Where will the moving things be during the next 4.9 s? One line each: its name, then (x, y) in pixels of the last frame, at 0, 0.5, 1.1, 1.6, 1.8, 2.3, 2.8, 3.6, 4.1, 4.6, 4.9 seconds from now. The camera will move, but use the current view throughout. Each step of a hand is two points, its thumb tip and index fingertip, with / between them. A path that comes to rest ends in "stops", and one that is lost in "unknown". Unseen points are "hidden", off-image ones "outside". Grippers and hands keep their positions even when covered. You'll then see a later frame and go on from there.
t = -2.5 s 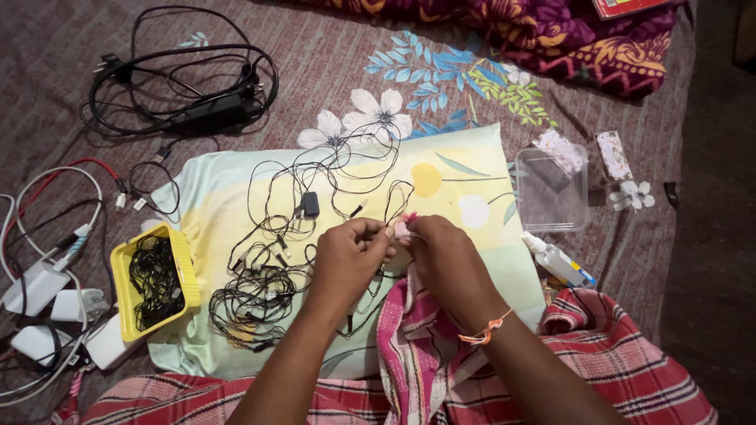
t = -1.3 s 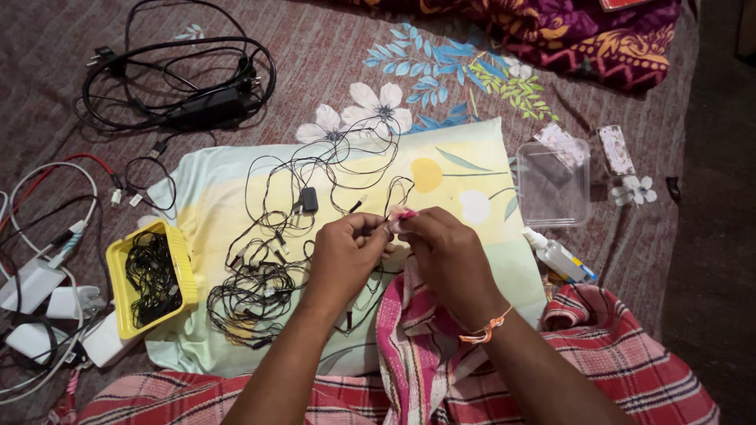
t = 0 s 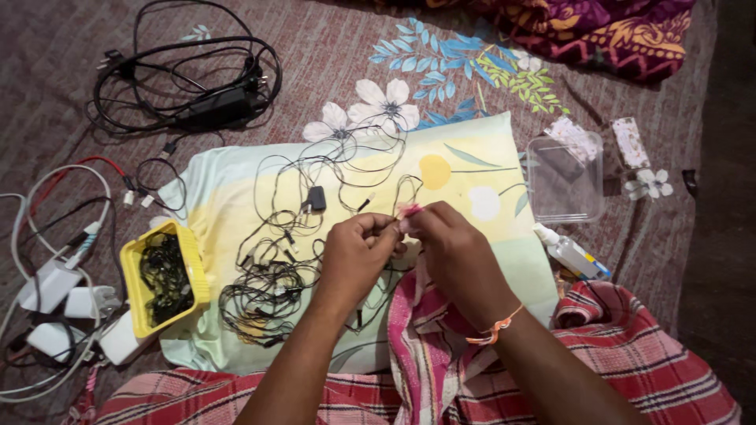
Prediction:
left hand: (400, 227)/(403, 229) (395, 228)/(400, 230) (394, 227)/(399, 229) (398, 227)/(400, 227) (399, 228)/(401, 230) (398, 225)/(400, 229) (390, 218)/(395, 222) (391, 228)/(395, 224) (401, 222)/(404, 206) (398, 223)/(401, 208) (397, 226)/(401, 212)
right hand: (420, 236)/(411, 223) (422, 234)/(407, 218) (416, 238)/(410, 225) (420, 237)/(415, 212) (419, 236)/(407, 217) (421, 237)/(412, 211) (424, 216)/(420, 209) (439, 201)/(428, 204) (401, 238)/(394, 236) (406, 236)/(394, 238) (400, 246)/(389, 243)

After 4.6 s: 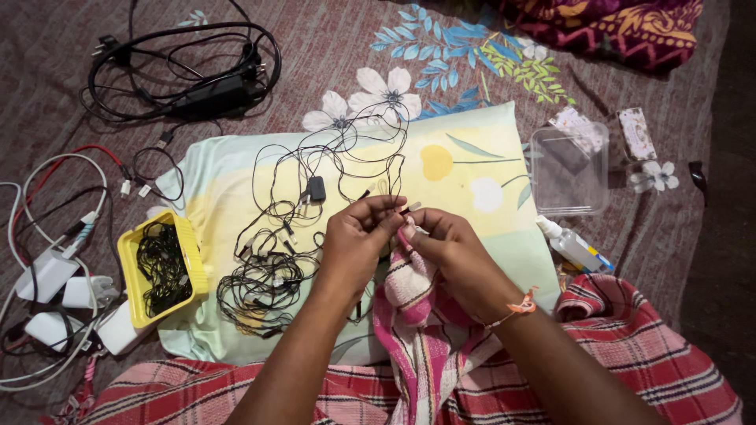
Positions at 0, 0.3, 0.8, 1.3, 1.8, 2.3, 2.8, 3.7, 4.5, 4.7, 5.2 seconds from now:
left hand: (400, 217)/(403, 202) (399, 219)/(403, 205) (399, 218)/(403, 206) (396, 217)/(399, 206) (398, 221)/(403, 211) (399, 220)/(402, 210) (396, 219)/(399, 211) (400, 217)/(399, 221) stops
right hand: (409, 230)/(397, 232) (402, 239)/(391, 237) (404, 243)/(396, 241) (394, 257)/(392, 267) (404, 243)/(396, 238) (401, 244)/(391, 239) (392, 256)/(394, 266) (399, 243)/(395, 250) (395, 248)/(388, 250) (392, 253)/(388, 255) (398, 245)/(393, 247)

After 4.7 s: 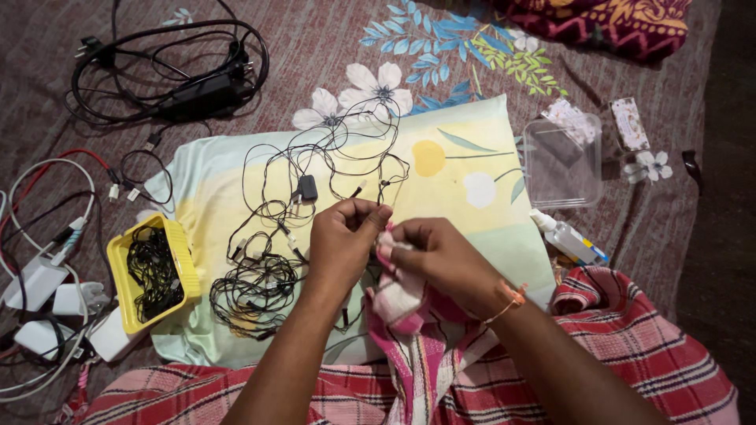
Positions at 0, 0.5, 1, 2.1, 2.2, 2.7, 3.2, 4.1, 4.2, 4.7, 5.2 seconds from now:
right hand: (385, 251)/(380, 253) (391, 243)/(386, 245) (379, 261)/(377, 268) (390, 240)/(384, 244) (386, 246)/(384, 252) (387, 242)/(384, 249) (388, 241)/(381, 249) (403, 219)/(390, 228) (390, 239)/(383, 246) (390, 242)/(381, 246) (398, 234)/(392, 244)

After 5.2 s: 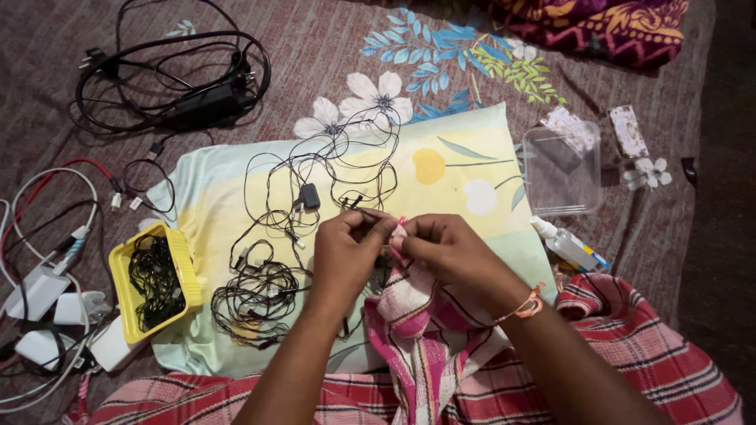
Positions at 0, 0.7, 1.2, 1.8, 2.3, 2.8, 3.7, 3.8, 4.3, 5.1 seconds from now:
right hand: (397, 241)/(392, 251) (400, 242)/(393, 251) (392, 254)/(383, 258) (396, 244)/(391, 253) (397, 241)/(389, 249) (390, 253)/(387, 264) (394, 245)/(393, 257) (393, 240)/(393, 254) (387, 255)/(386, 267) (385, 260)/(386, 273)

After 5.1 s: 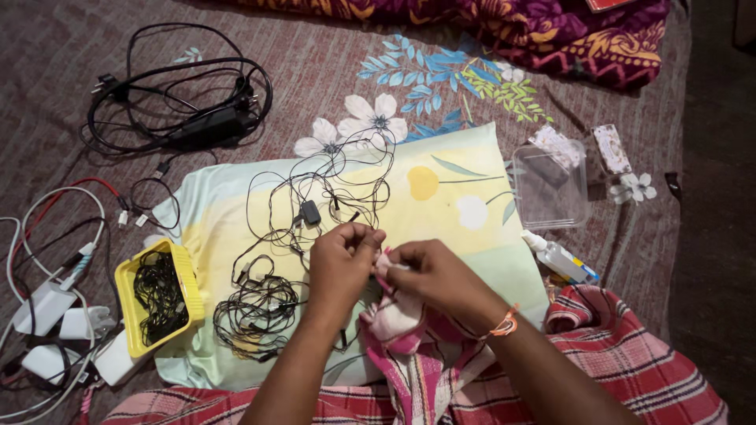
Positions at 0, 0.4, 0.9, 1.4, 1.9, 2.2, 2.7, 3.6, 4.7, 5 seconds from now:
pink and white striped towel: (410, 345) (409, 346) (408, 345) (410, 326) (417, 323) (417, 325) (414, 327) (418, 330) (412, 336) (411, 337)
left hand: (380, 234)/(378, 242) (378, 232)/(377, 237) (377, 231)/(376, 238) (397, 251)/(395, 231) (387, 244)/(388, 239) (379, 232)/(381, 230) (387, 244)/(393, 231) (394, 241)/(398, 231) (387, 235)/(385, 231) (388, 237)/(385, 234)
right hand: (383, 271)/(384, 284) (383, 274)/(380, 280) (381, 276)/(382, 283) (401, 234)/(394, 244) (420, 227)/(414, 235) (414, 229)/(409, 234) (401, 237)/(389, 239) (400, 242)/(393, 246) (390, 257)/(384, 257) (390, 264)/(384, 261)

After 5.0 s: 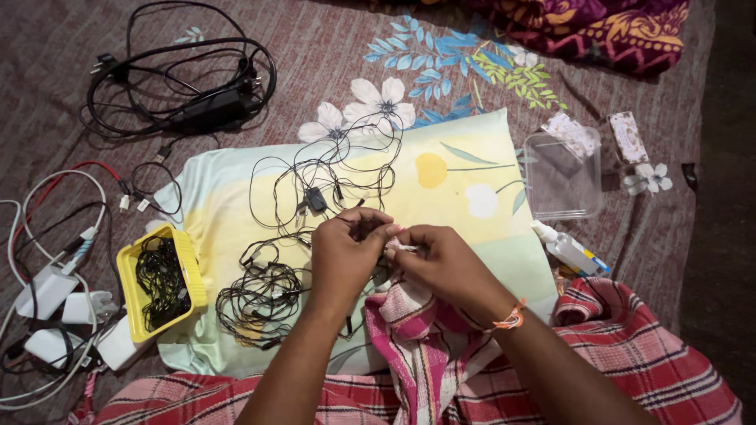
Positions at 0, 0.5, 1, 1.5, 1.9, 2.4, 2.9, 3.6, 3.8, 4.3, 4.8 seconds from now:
pink and white striped towel: (415, 329) (413, 326) (414, 330) (419, 317) (425, 314) (421, 317) (418, 328) stops
left hand: (393, 229)/(389, 226) (392, 228)/(390, 225) (393, 226)/(388, 224) (406, 238)/(401, 225) (394, 237)/(395, 216) (383, 226)/(383, 217) (396, 235)/(397, 224) stops
right hand: (394, 255)/(388, 253) (396, 246)/(391, 245) (395, 251)/(390, 253) (413, 224)/(406, 228) (427, 211)/(421, 213) (410, 227)/(406, 225) (408, 244)/(414, 237) (402, 250)/(411, 237) (403, 250)/(407, 248) stops

